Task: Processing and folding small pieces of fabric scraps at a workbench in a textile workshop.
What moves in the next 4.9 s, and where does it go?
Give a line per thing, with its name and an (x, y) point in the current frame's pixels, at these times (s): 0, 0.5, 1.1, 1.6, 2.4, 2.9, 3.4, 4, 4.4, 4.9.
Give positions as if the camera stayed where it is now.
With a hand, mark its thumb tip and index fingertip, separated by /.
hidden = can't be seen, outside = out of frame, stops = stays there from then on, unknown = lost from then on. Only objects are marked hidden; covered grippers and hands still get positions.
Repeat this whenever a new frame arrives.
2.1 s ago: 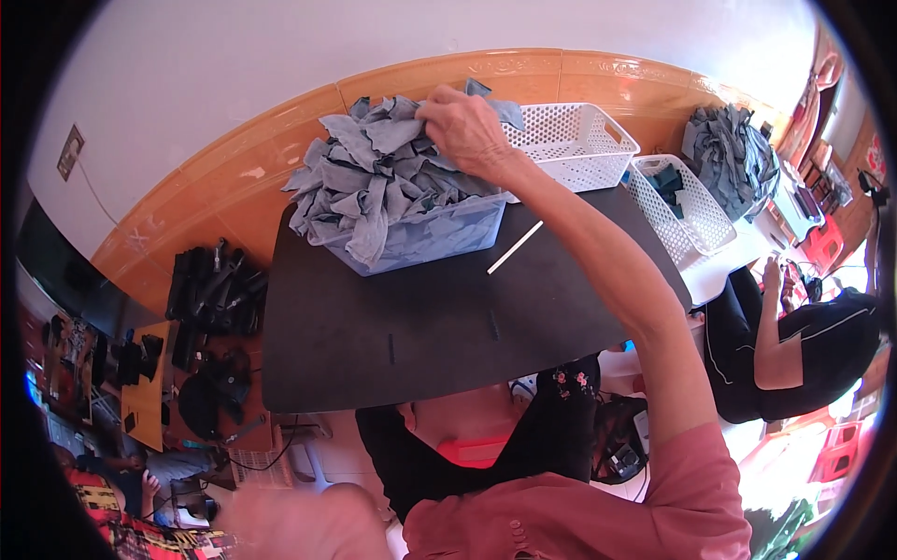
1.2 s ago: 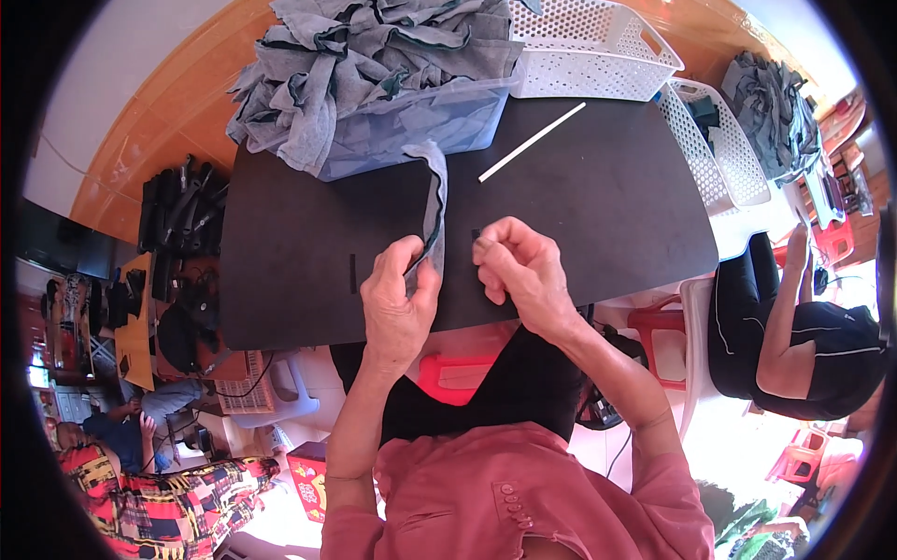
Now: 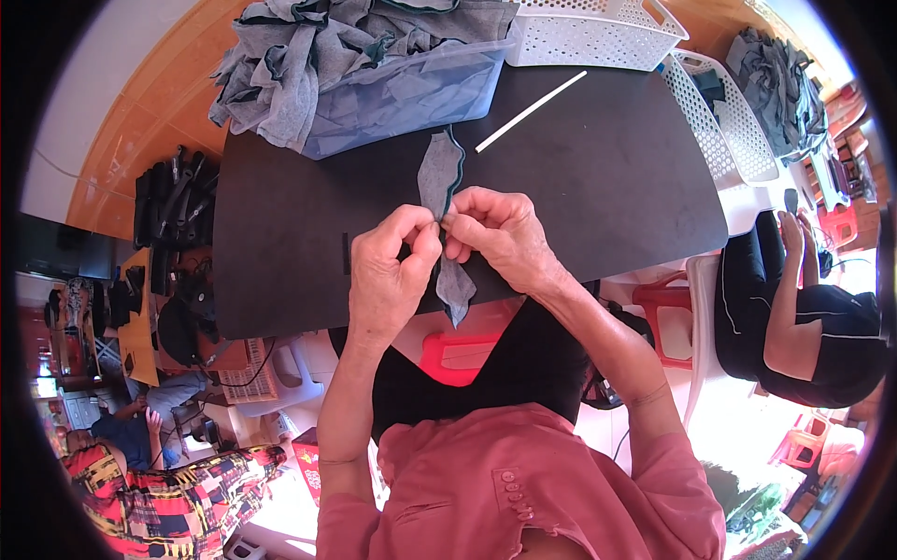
grey fabric strip with dark green edge: (444, 224) (447, 226) (438, 227) (434, 231) (441, 235) (426, 235) (427, 241) (425, 238) (414, 240) (419, 245)
left hand: (429, 230)/(428, 232) (436, 233)/(440, 240) (430, 237)/(429, 241) (424, 238)/(423, 238) (427, 243)/(432, 243) (414, 238)/(411, 237) (416, 241)/(419, 249) (419, 249)/(421, 255) (406, 243)/(410, 246) (410, 253)/(416, 255)
right hand: (449, 218)/(442, 225) (453, 210)/(448, 221) (451, 226)/(447, 202) (444, 234)/(441, 213) (443, 220)/(444, 210) (430, 229)/(435, 210) (433, 226)/(442, 208) (430, 222)/(435, 202) (423, 242)/(432, 225) (432, 250)/(434, 232)

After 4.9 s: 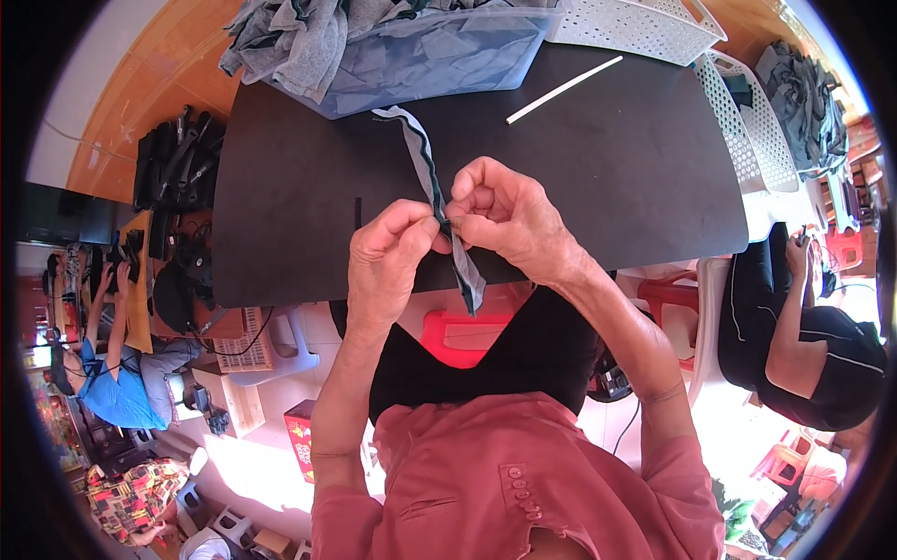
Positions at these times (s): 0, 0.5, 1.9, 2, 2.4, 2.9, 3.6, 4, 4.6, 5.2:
grey fabric strip with dark green edge: (442, 216) (444, 212) (440, 206) (441, 205) (437, 211) (435, 212) (439, 215) (429, 213) (429, 203) (426, 203)
left hand: (431, 224)/(437, 226) (435, 226)/(439, 228) (431, 213)/(429, 202) (430, 215)/(428, 205) (422, 209)/(433, 204) (422, 212)/(425, 208) (426, 219)/(429, 220) (412, 210)/(417, 210) stops
right hand: (456, 222)/(460, 203) (447, 208)/(450, 192) (442, 195)/(449, 183) (443, 192)/(450, 179) (445, 198)/(453, 178) (438, 217)/(442, 191) (444, 207)/(451, 180) (440, 208)/(442, 206) (438, 200)/(436, 208) (425, 205)/(434, 213)

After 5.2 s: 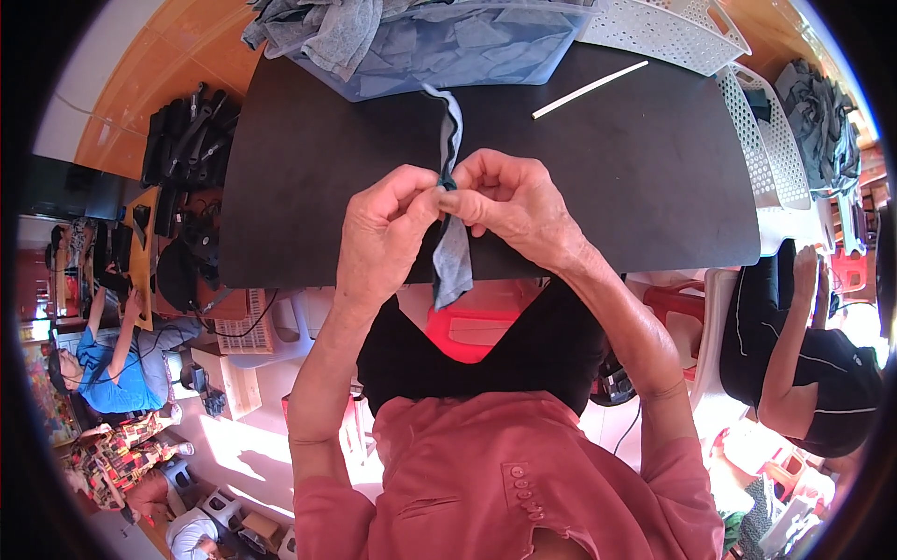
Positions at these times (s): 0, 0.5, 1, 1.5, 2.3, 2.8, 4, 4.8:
grey fabric strip with dark green edge: (447, 192) (448, 194) (445, 193) (449, 198) (454, 197) (452, 190) (446, 217) (448, 205)
left hand: (436, 195)/(439, 195) (436, 204)/(438, 198) (431, 193)/(432, 187) (437, 206)/(440, 194) (435, 212)/(436, 204) (450, 228)/(456, 199) (442, 248)/(442, 230) (431, 206)/(435, 197)
right hand: (447, 193)/(455, 202) (460, 192)/(476, 190) (454, 182)/(443, 166) (452, 197)/(457, 187) (464, 181)/(453, 149) (469, 181)/(455, 135) (456, 193)/(450, 165) (459, 199)/(459, 172)

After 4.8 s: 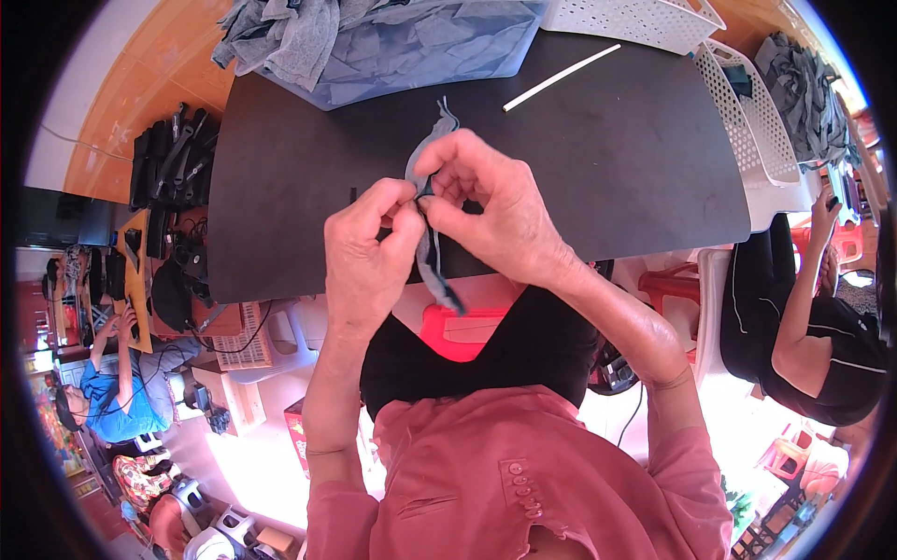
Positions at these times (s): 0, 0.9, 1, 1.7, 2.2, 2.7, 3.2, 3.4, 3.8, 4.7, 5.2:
grey fabric strip with dark green edge: (422, 204) (433, 201) (429, 198) (429, 196) (430, 191) (424, 177) (411, 175) (414, 171) (430, 157) (651, 134) (629, 131)
left hand: (406, 207)/(409, 197) (410, 207)/(414, 195) (409, 206)/(413, 193) (410, 203)/(414, 201) (416, 190)/(423, 193) (415, 196)/(411, 195) (382, 178)/(381, 170) (397, 169)/(396, 164) (406, 153)/(409, 155) (651, 120)/(644, 127) (630, 114)/(616, 115)
right hand: (432, 197)/(430, 171) (470, 207)/(449, 195) (472, 206)/(451, 196) (448, 190)/(449, 190) (455, 206)/(448, 188) (455, 208)/(437, 181) (450, 199)/(426, 170) (445, 197)/(428, 174) (452, 192)/(445, 171) (646, 157)/(647, 139) (623, 169)/(629, 154)

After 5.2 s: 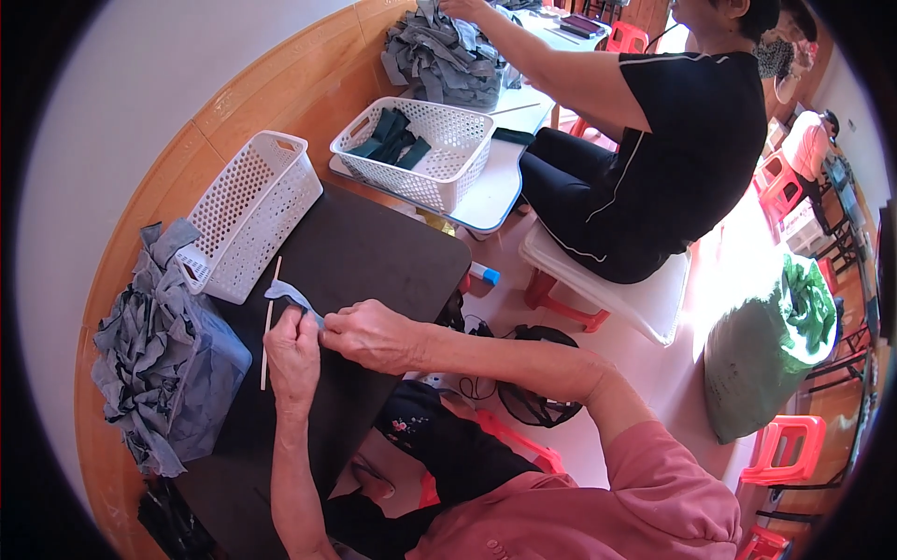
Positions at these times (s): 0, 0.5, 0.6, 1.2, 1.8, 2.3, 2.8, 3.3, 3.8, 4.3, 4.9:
grey fabric strip with dark green edge: (318, 323) (308, 329) (313, 332) (328, 319) (347, 312) (342, 332) (324, 358) (323, 376) (322, 362) (347, 303) (352, 294)
left hand: (306, 315)/(305, 322) (286, 313)/(295, 327) (299, 320)/(306, 335) (325, 327)/(328, 330) (341, 312)/(347, 313) (338, 335)/(345, 335) (317, 370)/(323, 360) (319, 390)/(325, 388) (321, 376)/(326, 372) (340, 302)/(347, 302) (341, 294)/(347, 309)
right hand: (341, 348)/(332, 337) (330, 340)/(318, 328) (329, 341)/(318, 329) (337, 326)/(338, 321) (359, 313)/(361, 311) (357, 326)/(355, 320) (354, 325)/(360, 311) (352, 330)/(356, 314) (355, 327)/(355, 318) (357, 316)/(359, 311) (369, 295)/(368, 306)

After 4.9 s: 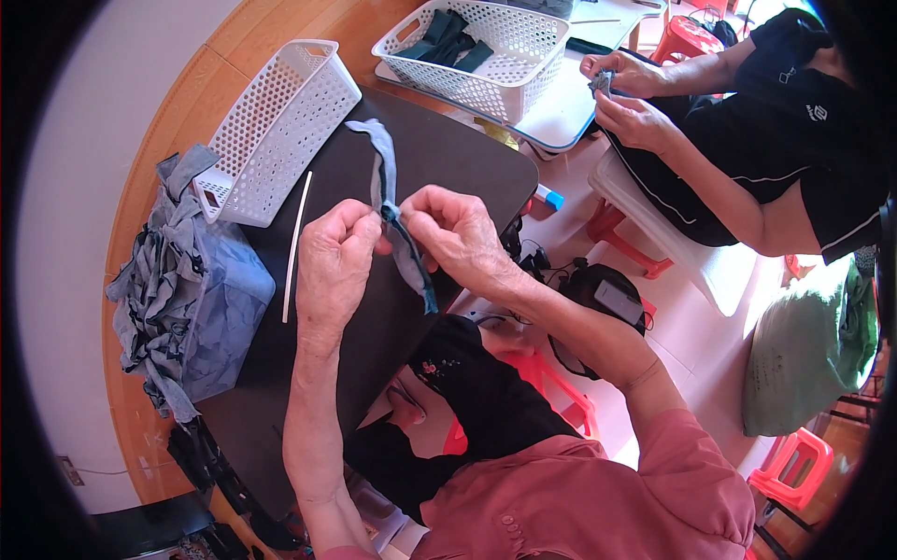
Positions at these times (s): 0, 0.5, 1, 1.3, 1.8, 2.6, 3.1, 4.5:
grey fabric strip with dark green edge: (388, 214) (389, 216) (388, 222) (403, 220) (416, 208) (407, 215) (379, 241) (302, 449)
left hand: (373, 215)/(381, 233) (375, 219)/(382, 232) (376, 227)/(380, 239) (386, 221)/(399, 234) (404, 200)/(413, 217) (386, 212)/(401, 217) (362, 242)/(375, 246) (300, 455)/(310, 457)
right hand: (409, 217)/(408, 229) (394, 219)/(397, 231) (395, 226)/(400, 234) (414, 206)/(415, 223) (423, 195)/(419, 210) (426, 208)/(413, 210) (393, 244)/(384, 236) (315, 444)/(300, 451)

